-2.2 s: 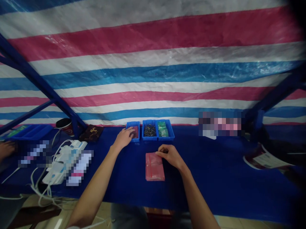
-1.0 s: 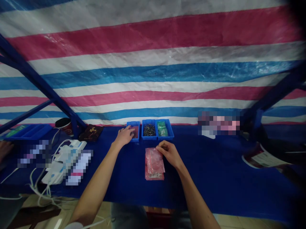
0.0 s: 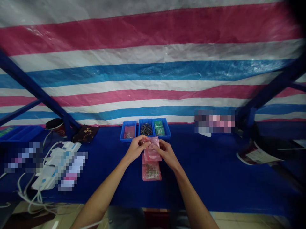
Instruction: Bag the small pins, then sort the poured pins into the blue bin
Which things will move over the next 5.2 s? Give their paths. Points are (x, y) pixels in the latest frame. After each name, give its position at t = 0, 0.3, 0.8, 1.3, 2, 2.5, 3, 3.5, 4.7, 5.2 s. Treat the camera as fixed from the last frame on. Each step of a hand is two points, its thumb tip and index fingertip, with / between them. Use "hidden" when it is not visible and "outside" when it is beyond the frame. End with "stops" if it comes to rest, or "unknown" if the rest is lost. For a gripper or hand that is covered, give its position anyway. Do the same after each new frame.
left hand: (150, 142)/(149, 142) (147, 143)/(146, 140) (147, 147)/(146, 151) (146, 147)/(143, 155) (146, 147)/(143, 155) (146, 146)/(143, 153) (145, 146)/(144, 153) (146, 146)/(145, 152) (146, 146)/(144, 151) (144, 144)/(143, 148)
right hand: (154, 146)/(153, 144) (153, 146)/(152, 147) (150, 150)/(147, 150) (151, 149)/(150, 152) (152, 149)/(151, 153) (151, 150)/(151, 156) (152, 149)/(151, 154) (150, 150)/(149, 153) (150, 150)/(149, 155) (151, 147)/(150, 150)

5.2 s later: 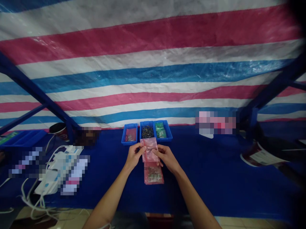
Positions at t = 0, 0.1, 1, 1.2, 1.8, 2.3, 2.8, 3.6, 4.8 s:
pink plastic bag of pins: (150, 150) (141, 140) (133, 133) (134, 134) (130, 135) stops
pink plastic bag of pins: (153, 172) (153, 172) (153, 172) (153, 172) (153, 172) (153, 175) (150, 161) (148, 147) (147, 147)
left hand: (145, 146)/(144, 150) (136, 139)/(136, 142) (133, 133)/(135, 127) (132, 136)/(135, 134) (136, 138)/(135, 138) (146, 161)/(145, 165) (145, 146)/(144, 149) (148, 149)/(148, 148) (149, 150)/(150, 146)
right hand: (153, 150)/(152, 152) (155, 148)/(154, 150) (159, 145)/(161, 150) (158, 146)/(164, 152) (157, 161)/(162, 166) (157, 157)/(162, 163) (158, 154)/(156, 152) (153, 148)/(155, 152) (153, 148)/(152, 152)

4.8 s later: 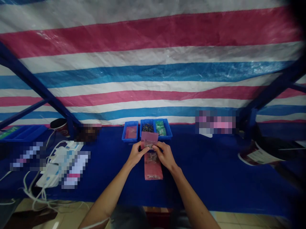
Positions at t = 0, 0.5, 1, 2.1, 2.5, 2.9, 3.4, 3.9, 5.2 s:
left hand: (149, 147)/(150, 143) (149, 147)/(150, 144) (148, 146)/(149, 147) (148, 146)/(149, 147) (147, 145)/(147, 150) (147, 145)/(148, 150) (148, 146)/(150, 147) stops

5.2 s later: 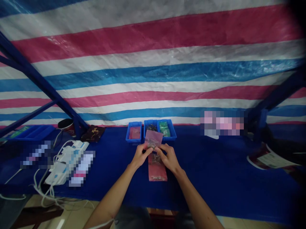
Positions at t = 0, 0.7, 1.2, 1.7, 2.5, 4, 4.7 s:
pink plastic bag of pins: (153, 141) (153, 140) (151, 141) (153, 145) (153, 142) (153, 142) (130, 126)
left hand: (153, 148)/(154, 147) (151, 146)/(152, 151) (148, 143)/(148, 151) (153, 148)/(153, 150) (153, 147)/(153, 152) (153, 147)/(153, 146) (130, 130)/(128, 131)
right hand: (156, 147)/(157, 154) (155, 147)/(155, 153) (154, 148)/(157, 154) (158, 146)/(161, 152) (155, 148)/(156, 151) (155, 148)/(154, 148) (164, 141)/(163, 144)

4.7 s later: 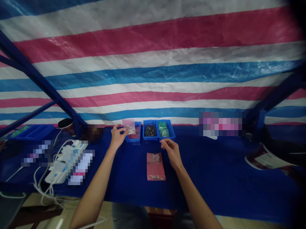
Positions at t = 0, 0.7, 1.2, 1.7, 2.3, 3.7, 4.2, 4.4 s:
pink plastic bag of pins: (129, 127) (134, 132) stops
pink plastic bag of pins: (155, 167) (155, 167) (155, 167) (155, 166) (154, 164) (154, 159) (149, 153) (149, 153)
left hand: (129, 131)/(127, 132) (133, 137)/(129, 138) (136, 138)/(139, 133) (136, 133)/(139, 129) (154, 149)/(156, 149) (154, 151)/(151, 149) (147, 145)/(146, 144) (147, 144)/(147, 143)
right hand: (162, 141)/(161, 145) (161, 141)/(160, 146) (156, 152)/(159, 152) (155, 156)/(157, 155) (156, 154)/(158, 153) (158, 147)/(161, 149) (160, 147)/(153, 144) (157, 149)/(151, 145)

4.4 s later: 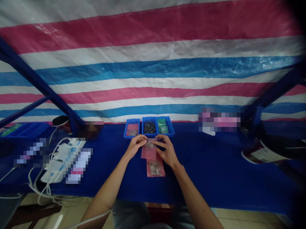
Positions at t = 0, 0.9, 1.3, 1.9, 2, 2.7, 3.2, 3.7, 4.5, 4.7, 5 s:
pink plastic bag of pins: (149, 149) (150, 141) (150, 141) (151, 141) (150, 141) (149, 141) (148, 141) (149, 140) (150, 142) (149, 142) (150, 145)
left hand: (147, 140)/(147, 140) (149, 143)/(147, 145) (150, 144)/(149, 143) (150, 144)/(150, 144) (150, 144)/(149, 144) (150, 144)/(149, 142) (150, 145)/(149, 144) (149, 144)/(149, 142) (150, 144)/(148, 142) stops
right hand: (157, 145)/(151, 142) (155, 143)/(155, 143) (155, 143)/(156, 146) (154, 144)/(155, 145) (153, 145)/(155, 144) (152, 145)/(154, 147) (152, 145)/(153, 144) stops

